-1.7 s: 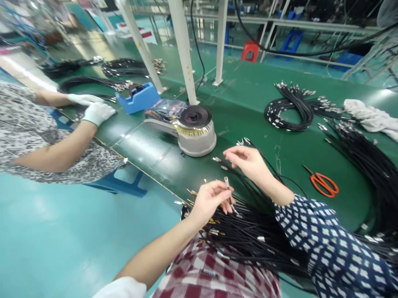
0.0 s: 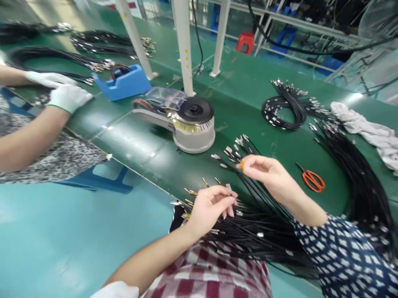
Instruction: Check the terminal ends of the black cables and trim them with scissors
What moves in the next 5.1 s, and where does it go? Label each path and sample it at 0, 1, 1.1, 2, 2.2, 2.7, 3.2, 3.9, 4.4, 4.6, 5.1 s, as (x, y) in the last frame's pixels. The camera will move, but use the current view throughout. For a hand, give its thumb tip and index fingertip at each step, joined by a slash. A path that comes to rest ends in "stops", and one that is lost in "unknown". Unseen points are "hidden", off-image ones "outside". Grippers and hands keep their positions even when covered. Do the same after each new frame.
black cable with metal terminal: (230, 193) (242, 204) (241, 204) (241, 202) (240, 199) (239, 198) (241, 203) (240, 207) (212, 198) hidden hidden
small piece of yellow tape: (240, 166) (242, 201) (242, 201) (241, 200) (240, 199) (240, 198) (241, 202) (240, 205) hidden hidden hidden
left hand: (239, 196)/(234, 196) (243, 211)/(245, 190) (242, 211)/(244, 190) (241, 199)/(242, 191) (244, 205)/(236, 203) (244, 203)/(237, 204) (245, 207)/(239, 209) (246, 211)/(241, 214) (218, 200)/(210, 208) (221, 197)/(216, 204) (242, 190)/(243, 192)
right hand: (242, 168)/(245, 171) (246, 202)/(247, 204) (245, 201)/(247, 204) (245, 199)/(247, 204) (249, 195)/(246, 199) (246, 198)/(245, 201) (244, 201)/(243, 204) (242, 207)/(241, 206) (243, 176)/(244, 175) (248, 172)/(246, 174) (251, 200)/(249, 199)

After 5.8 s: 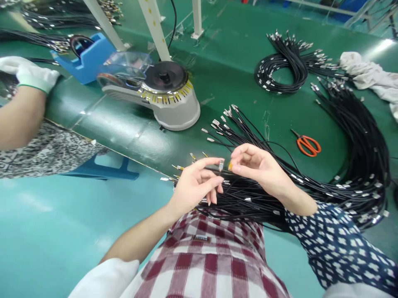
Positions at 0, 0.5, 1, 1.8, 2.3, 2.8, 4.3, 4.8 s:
black cable with metal terminal: (221, 169) (225, 175) (226, 176) (225, 176) (225, 175) (225, 176) (215, 170) (214, 170)
small piece of yellow tape: (230, 166) (226, 174) (227, 175) (227, 176) (226, 175) (226, 175) (215, 169) (215, 169)
left hand: (225, 176)/(222, 162) (226, 182)/(228, 166) (226, 183)/(227, 167) (227, 184)/(227, 167) (227, 184)/(227, 167) (226, 184)/(226, 167) (221, 176)/(211, 172) (218, 173)/(215, 173)
right hand: (233, 168)/(234, 159) (229, 178)/(236, 163) (231, 176)/(238, 164) (230, 176)/(237, 165) (230, 177)/(237, 166) (231, 176)/(237, 166) (221, 169)/(222, 173) (217, 167)/(221, 173)

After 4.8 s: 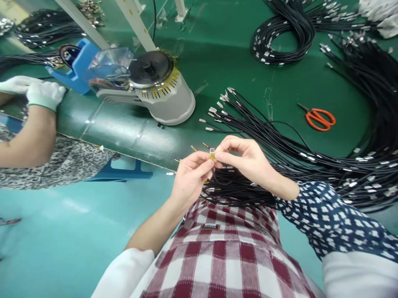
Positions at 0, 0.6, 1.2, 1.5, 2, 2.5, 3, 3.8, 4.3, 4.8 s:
orange-handled scissors: (318, 118) (318, 118) (318, 118) (318, 118) (318, 118) (318, 118) (318, 118) (319, 122) (259, 165) (251, 168)
black cable with metal terminal: (212, 157) (214, 161) (213, 158) (212, 157) (205, 164) hidden hidden hidden hidden hidden
black cable with metal terminal: hidden hidden hidden hidden hidden hidden (230, 138) (226, 150) stops
left hand: (216, 160)/(214, 161) (220, 166)/(211, 164) (218, 161)/(214, 165) (217, 158)/(218, 163) (211, 158)/(212, 165) (207, 156)/(200, 146) (239, 140)/(236, 145) (227, 149)/(229, 149) (226, 148)/(224, 147) (223, 148)/(222, 148)
right hand: (213, 154)/(220, 160) (215, 158)/(221, 163) (212, 158)/(216, 160) (216, 150)/(219, 154) (217, 147)/(214, 150) (236, 139)/(236, 141) (250, 142)/(238, 144) (326, 124)/(322, 122) (246, 176)/(264, 169) (238, 171)/(258, 172)

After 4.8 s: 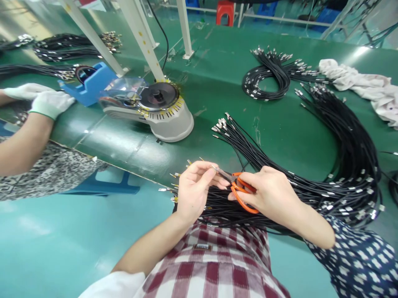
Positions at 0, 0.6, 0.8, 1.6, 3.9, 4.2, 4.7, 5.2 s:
orange-handled scissors: (240, 187) (241, 189) (243, 190) (242, 187) hidden (289, 144) stops
black cable with metal terminal: (217, 170) (218, 170) (219, 171) (219, 172) (210, 168) (210, 175) (221, 170) (220, 170)
small piece of yellow tape: hidden hidden hidden hidden (153, 48) (196, 117) (229, 168) (240, 162)
small piece of yellow tape: hidden hidden hidden hidden hidden (202, 114) (227, 160) (242, 158)
left hand: (216, 168)/(215, 168) (219, 169)/(216, 170) (219, 169)/(216, 171) (218, 169)/(214, 171) (209, 170)/(209, 169) (210, 166)/(210, 171) (227, 167)/(223, 171) (228, 173)/(222, 164)
right hand: (229, 190)/(246, 191) (228, 193)/(246, 194) (229, 194)/(248, 198) (227, 190)/(246, 193) (156, 61)/(157, 54) (214, 108)/(202, 115) (245, 170)/(228, 169) (238, 169)/(238, 173)

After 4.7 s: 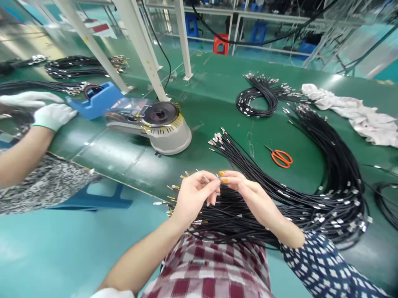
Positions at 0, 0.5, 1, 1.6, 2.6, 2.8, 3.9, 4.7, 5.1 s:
black cable with metal terminal: (216, 182) (215, 183) (221, 188) (221, 189) (219, 188) (219, 188) (219, 192) (194, 186) hidden
small piece of yellow tape: (223, 180) (234, 174) (224, 188) (222, 188) (219, 189) (219, 189) (218, 190) hidden hidden
small piece of yellow tape: (221, 173) (235, 171) (227, 183) (225, 182) (225, 180) (224, 182) (218, 179) (237, 169) (245, 165)
left hand: (221, 179)/(218, 184) (222, 185)/(217, 177) (225, 192)/(221, 182) (227, 192)/(223, 182) (225, 193)/(217, 193) (225, 193)/(218, 194) (225, 196)/(222, 198) (196, 185)/(196, 192) (206, 176)/(205, 171)
right hand: (238, 182)/(223, 181) (232, 181)/(232, 185) (224, 191)/(225, 194) (223, 190)/(225, 194) (225, 189)/(224, 190) (223, 188)/(224, 192) (218, 193)/(218, 191) (238, 165)/(240, 166) (240, 176)/(241, 178)

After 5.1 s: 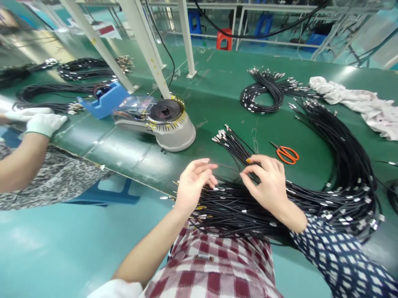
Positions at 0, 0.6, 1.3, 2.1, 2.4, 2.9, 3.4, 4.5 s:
black cable with metal terminal: (225, 168) (216, 183) (214, 196) (215, 198) (216, 199) (215, 201) (221, 187) (223, 186)
small piece of yellow tape: (249, 161) (233, 171) (221, 179) (223, 182) (225, 181) (227, 179) (229, 177) (223, 185)
left hand: (210, 171)/(208, 166) (216, 174)/(219, 171) (219, 184)/(218, 182) (221, 183)/(218, 186) (221, 182)/(218, 186) (221, 186)/(218, 189) (222, 183)/(219, 184) (227, 193)/(224, 182)
right hand: (244, 171)/(244, 174) (237, 174)/(240, 170) (226, 179)/(227, 177) (231, 184)/(227, 183) (232, 185)/(227, 181) (221, 185)/(222, 187) (233, 176)/(231, 177) (224, 185)/(227, 191)

